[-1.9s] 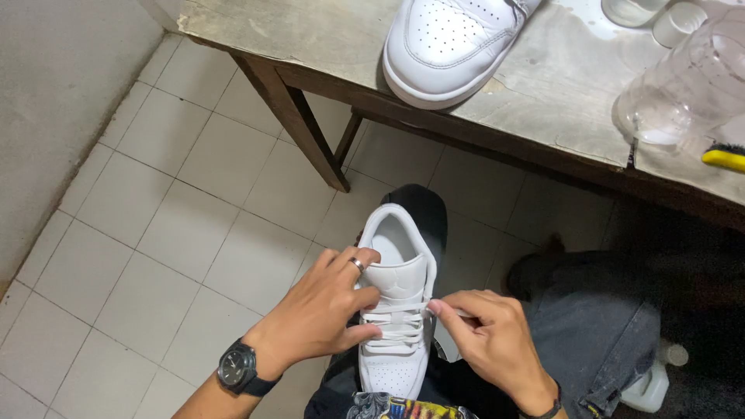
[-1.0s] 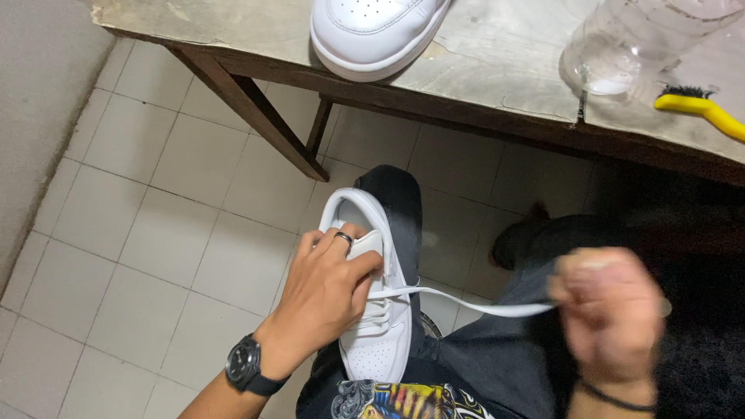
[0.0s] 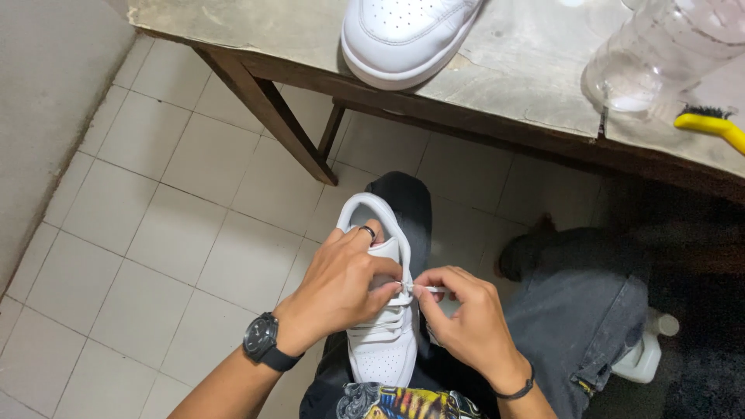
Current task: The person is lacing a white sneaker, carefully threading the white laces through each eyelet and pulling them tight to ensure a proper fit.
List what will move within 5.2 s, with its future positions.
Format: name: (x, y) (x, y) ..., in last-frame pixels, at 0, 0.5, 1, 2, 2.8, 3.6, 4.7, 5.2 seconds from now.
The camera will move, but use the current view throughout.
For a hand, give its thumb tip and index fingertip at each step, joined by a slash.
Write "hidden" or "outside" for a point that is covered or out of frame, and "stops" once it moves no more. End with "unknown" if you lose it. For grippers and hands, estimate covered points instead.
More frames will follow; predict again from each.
white sneaker: (380, 291) (376, 290) (382, 288) (380, 291) (384, 291) (404, 288) (399, 285) (400, 276)
white shoelace: (400, 296) (380, 309) (393, 307) (362, 324) (389, 313) (411, 303) (408, 306) (409, 297)
right hand: (417, 289)/(415, 288) (385, 306)/(393, 300) (414, 299)/(424, 293) (407, 302)/(409, 288) (404, 296)/(421, 314) (436, 283)/(441, 308) stops

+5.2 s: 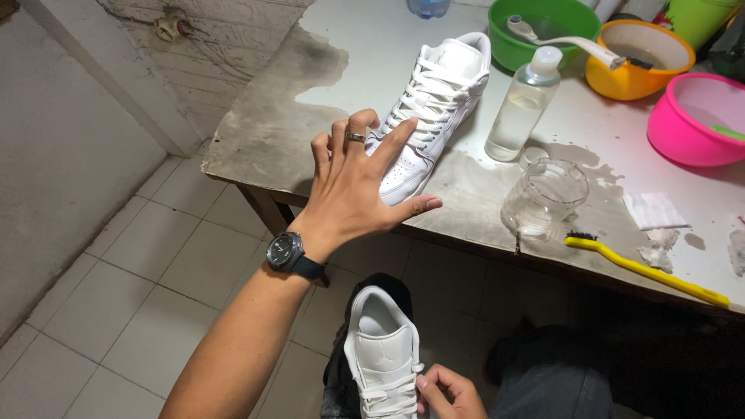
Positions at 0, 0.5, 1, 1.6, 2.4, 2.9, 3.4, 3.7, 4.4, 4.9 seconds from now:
white sneaker: (385, 372) (388, 373) (385, 387) (386, 383) (390, 392) (372, 386) (379, 385) (382, 383) (375, 391) (377, 388)
white shoelace: (393, 393) (399, 386) (396, 398) (388, 402) (392, 413) (371, 401) (375, 415) (384, 408) (376, 415) (377, 413)
left hand: (437, 206)/(415, 119) (421, 258)/(399, 212) (376, 354)/(375, 346) (368, 370)/(372, 357) (398, 353)/(378, 358) (402, 356)/(368, 356) (408, 351)/(394, 348) (419, 347)/(398, 350) (386, 365)/(382, 362) (396, 369)/(381, 354)
right hand: (417, 379)/(424, 401) (416, 394)/(426, 400) (401, 417)/(425, 415) (407, 393)/(411, 384) (403, 409)/outside (361, 411)/(365, 395) (368, 415)/(382, 416) (361, 414)/(373, 417) (399, 399)/(396, 384) (394, 418)/outside

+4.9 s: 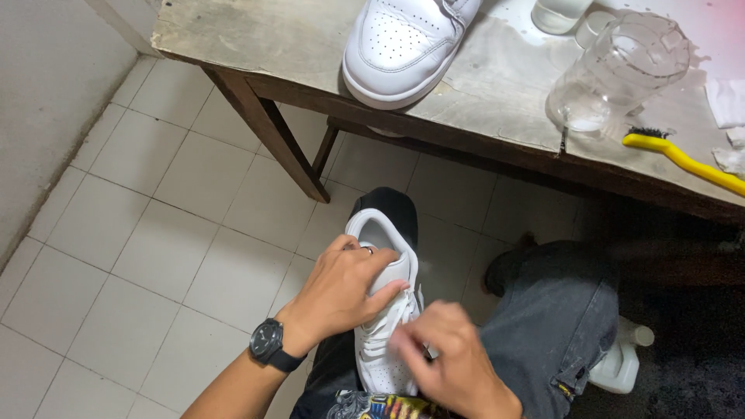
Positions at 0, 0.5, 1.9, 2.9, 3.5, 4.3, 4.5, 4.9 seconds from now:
white shoelace: (384, 326) (388, 326) (380, 332) (386, 326) (387, 332) (392, 337) stops
left hand: (404, 285)/(389, 269) (398, 279)/(377, 276) (395, 275)/(383, 272) (425, 277)/(404, 264) (424, 272)/(399, 268) (410, 271)/(384, 274) (404, 281)/(374, 282) (409, 284)/(369, 277)
right hand: (401, 331)/(403, 332) (411, 309)/(413, 305) (393, 332)/(399, 321) (353, 375)/(379, 384) (377, 395)/(393, 399) (408, 373)/(422, 384) (421, 311)/(422, 319) (414, 311)/(415, 320)

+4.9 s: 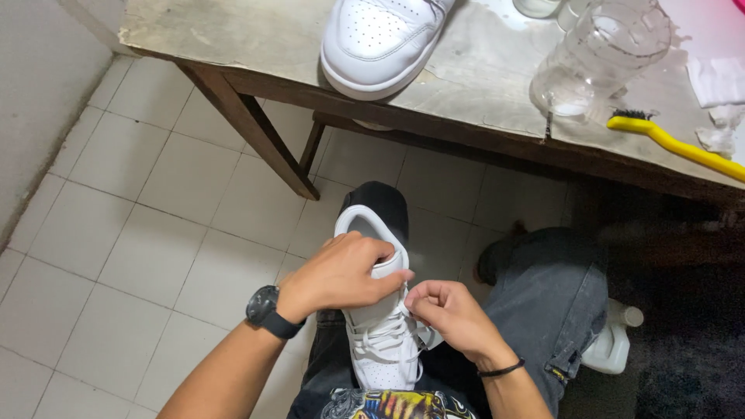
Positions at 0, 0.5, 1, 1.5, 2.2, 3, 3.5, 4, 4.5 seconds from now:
white shoelace: (390, 329) (387, 328) (395, 326) (393, 324) (427, 305) (391, 312) (386, 327) (461, 306) (371, 330)
left hand: (403, 275)/(362, 270) (403, 273)/(369, 277) (402, 271)/(370, 276) (407, 273)/(380, 278) (396, 271)/(362, 280) (397, 270)/(367, 276) (395, 268)/(373, 273) (390, 265)/(359, 275) (412, 254)/(386, 272)
right hand: (409, 302)/(410, 311) (413, 310)/(427, 324) (430, 317)/(429, 332) (408, 305)/(442, 318) (496, 293)/(493, 259) (399, 323)/(404, 315) (405, 327)/(414, 329) (700, 335)/(686, 325) (386, 325)/(378, 316)

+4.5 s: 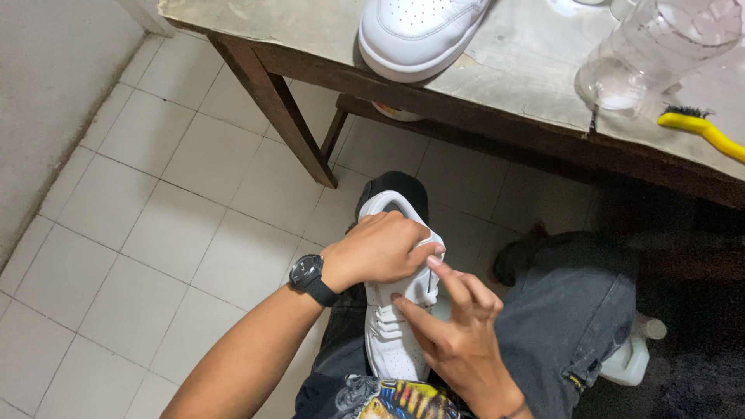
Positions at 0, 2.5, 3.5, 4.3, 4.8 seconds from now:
white shoelace: (390, 318) (473, 331) (485, 317) (422, 304) (420, 303)
left hand: (437, 244)/(408, 261) (420, 256)/(396, 255) (391, 286)/(404, 275) (413, 298)/(415, 290) (414, 296)/(416, 290)
right hand: (406, 314)/(398, 304) (714, 336)/(713, 373) outside (440, 297)/(438, 294) (441, 289)/(438, 291)

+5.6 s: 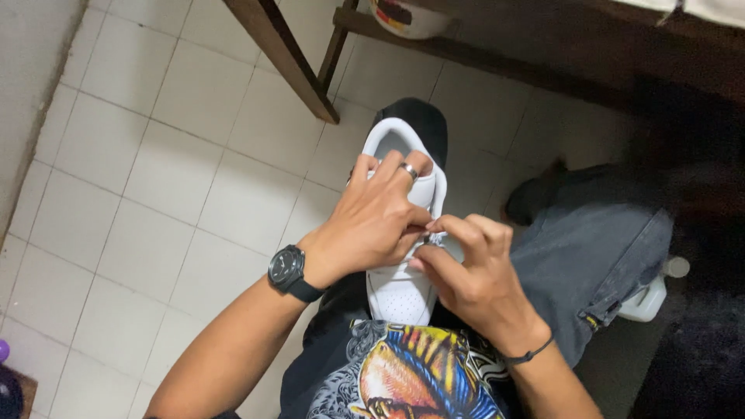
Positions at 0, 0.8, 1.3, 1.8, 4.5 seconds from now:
white sneaker: (399, 223) (415, 223) (421, 228) (402, 227) (398, 227)
white shoelace: (419, 247) (425, 255) (366, 254) (331, 254) hidden
left hand: (424, 227)/(421, 231) (403, 249)/(391, 251) unknown
right hand: (418, 260)/(425, 257) (452, 242)/(467, 242) (471, 250)/(481, 250) (443, 261)/(465, 212) unknown

